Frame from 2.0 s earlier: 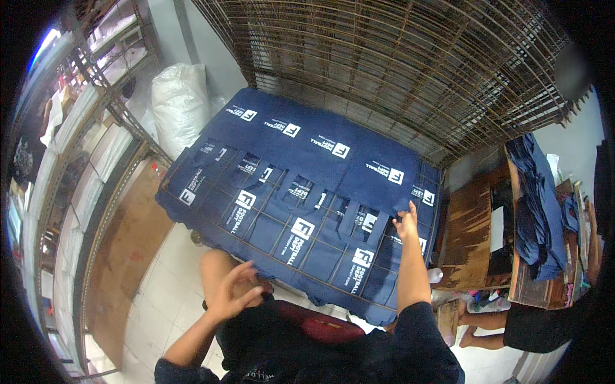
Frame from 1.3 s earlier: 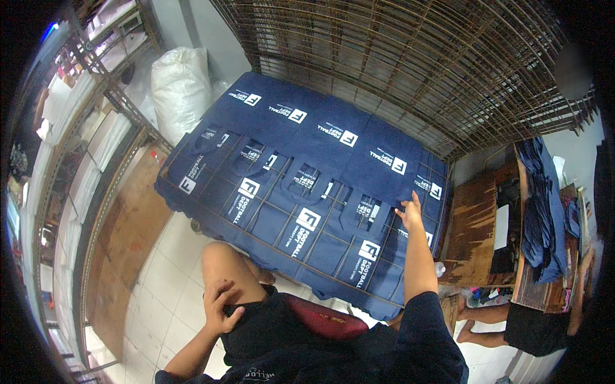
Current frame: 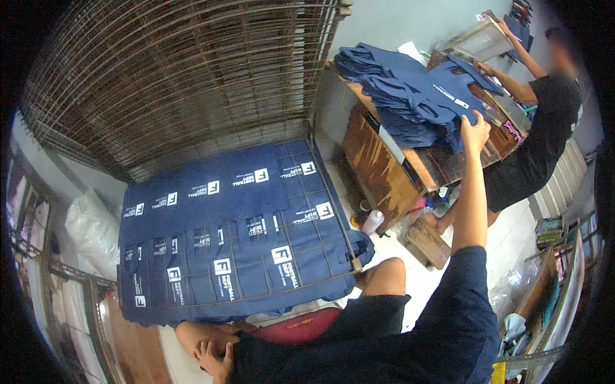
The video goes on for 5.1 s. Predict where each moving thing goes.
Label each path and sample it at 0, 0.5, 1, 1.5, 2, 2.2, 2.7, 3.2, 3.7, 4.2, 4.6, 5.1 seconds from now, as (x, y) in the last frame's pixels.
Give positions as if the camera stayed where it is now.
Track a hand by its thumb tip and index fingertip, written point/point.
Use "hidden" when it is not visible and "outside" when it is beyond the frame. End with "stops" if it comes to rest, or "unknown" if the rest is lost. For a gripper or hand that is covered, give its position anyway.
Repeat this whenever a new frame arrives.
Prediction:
navy tote bag with white logo: (450, 93) (458, 101) (400, 218) (337, 247) (300, 170) (302, 175) (299, 171) stops
left hand: (229, 345)/(213, 343) (245, 332)/(235, 329) (353, 260)/(402, 264) (338, 277)/(339, 263) (284, 203)/(270, 192) (282, 275)/(272, 258) (249, 370)/(233, 359) (248, 368)/(233, 358) (246, 375)/(231, 363) (247, 374)/(231, 361) (156, 352)/(147, 353) (190, 304)/(185, 302)
right hand: (465, 116)/(478, 114) (482, 129)/(482, 126) (485, 224)/(489, 169) (412, 240)/(391, 200) (350, 191)/(351, 171) (339, 189)/(339, 174) (336, 185)/(336, 171) (337, 185)/(337, 172) (349, 193)/(354, 180) (390, 235)/(395, 228) (387, 236)/(390, 228) (386, 233)/(390, 226)

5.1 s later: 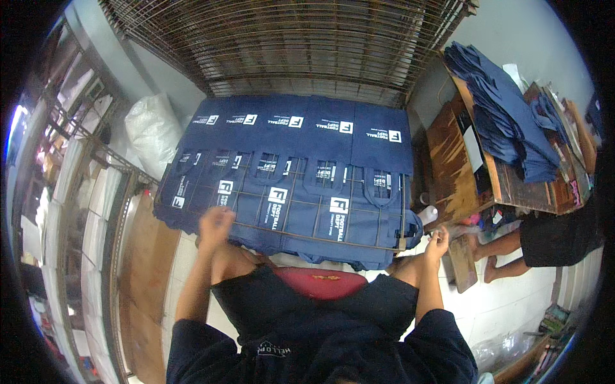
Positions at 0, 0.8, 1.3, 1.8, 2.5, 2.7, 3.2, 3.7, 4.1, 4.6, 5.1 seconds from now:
navy tote bag with white logo: hidden hidden hidden (525, 106) (524, 123) (506, 164) (399, 205) (206, 170) (175, 157) (179, 161) (182, 161)
left hand: (231, 218)/(227, 214) (328, 297)/(317, 293) (324, 294)/(315, 288) (322, 293)/(312, 291) (368, 258)/(367, 256) (410, 181)/(431, 203) (357, 231)/(362, 212) (182, 200)/(181, 182) (137, 194)/(130, 195) (185, 192)/(177, 197) (188, 193)/(179, 195)
right hand: (436, 231)/(441, 226) (467, 215)/(474, 209) (558, 156)/(556, 156) (549, 131)/(537, 131) (549, 164)/(549, 155) (518, 236)/(524, 213) (410, 271)/(437, 239) (235, 204)/(248, 167) (188, 184)/(202, 162) (191, 190)/(204, 173) (274, 196)/(280, 185)

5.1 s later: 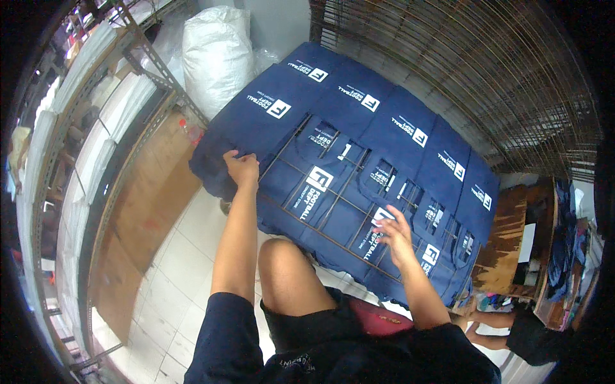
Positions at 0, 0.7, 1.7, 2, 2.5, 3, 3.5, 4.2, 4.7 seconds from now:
left hand: (253, 156)/(237, 152) (253, 164)/(239, 157) (254, 162)/(241, 157) (257, 169)/(242, 163) (381, 331)/(386, 317) (373, 323)/(371, 306) (371, 322)/(367, 308) (369, 321)/(363, 308) (390, 321)/(385, 309)
right hand: (383, 221)/(387, 206) (409, 246)/(409, 236) (413, 252)/(413, 242) (420, 261)/(423, 249) (456, 280)/(460, 271) (516, 313)/(523, 317) (578, 288)/(572, 282) (567, 265)/(569, 267) (573, 292)/(574, 290)

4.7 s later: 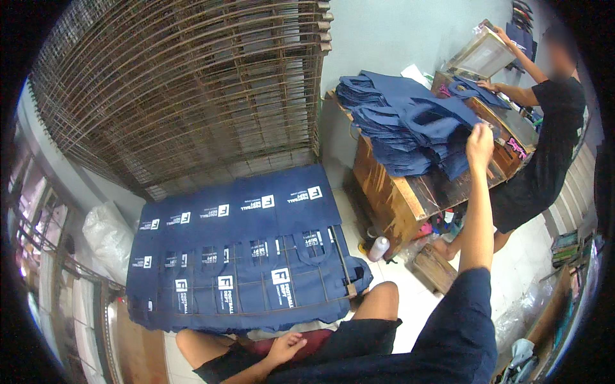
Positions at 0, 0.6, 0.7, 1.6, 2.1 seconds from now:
navy tote bag with white logo: (448, 113) (433, 242) (426, 244) (173, 260) (183, 264)
left hand: (306, 342)/(300, 336) (396, 262)/(387, 256) (387, 268)/(379, 261) (162, 288)/(156, 278) (173, 297)/(155, 296)
right hand: (476, 128)/(477, 126) (456, 297)/(465, 275) (448, 301)/(457, 279) (208, 282)/(211, 255) (207, 286)/(213, 266)

